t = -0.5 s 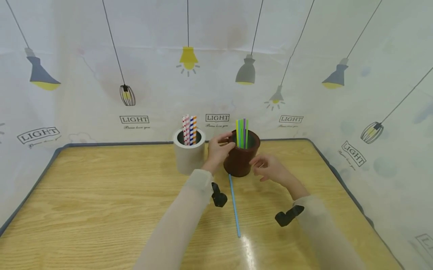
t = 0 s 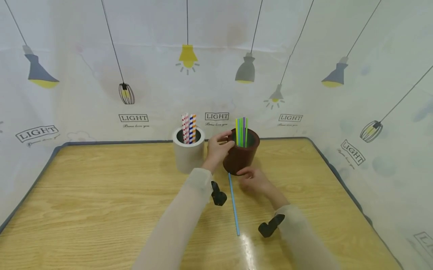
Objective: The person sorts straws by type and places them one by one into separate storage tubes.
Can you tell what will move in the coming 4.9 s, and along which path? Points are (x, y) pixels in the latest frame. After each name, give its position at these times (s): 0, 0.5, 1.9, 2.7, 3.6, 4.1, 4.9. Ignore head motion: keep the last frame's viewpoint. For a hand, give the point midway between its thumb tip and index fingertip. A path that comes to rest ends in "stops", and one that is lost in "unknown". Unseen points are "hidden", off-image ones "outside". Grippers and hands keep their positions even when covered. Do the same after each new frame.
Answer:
light blue plastic straw: (233, 204) (233, 204) (236, 203) (239, 202) (247, 191) (253, 168) (264, 109)
right hand: (239, 175) (233, 176) (231, 178) (232, 179) (244, 163) (256, 140) (272, 88)

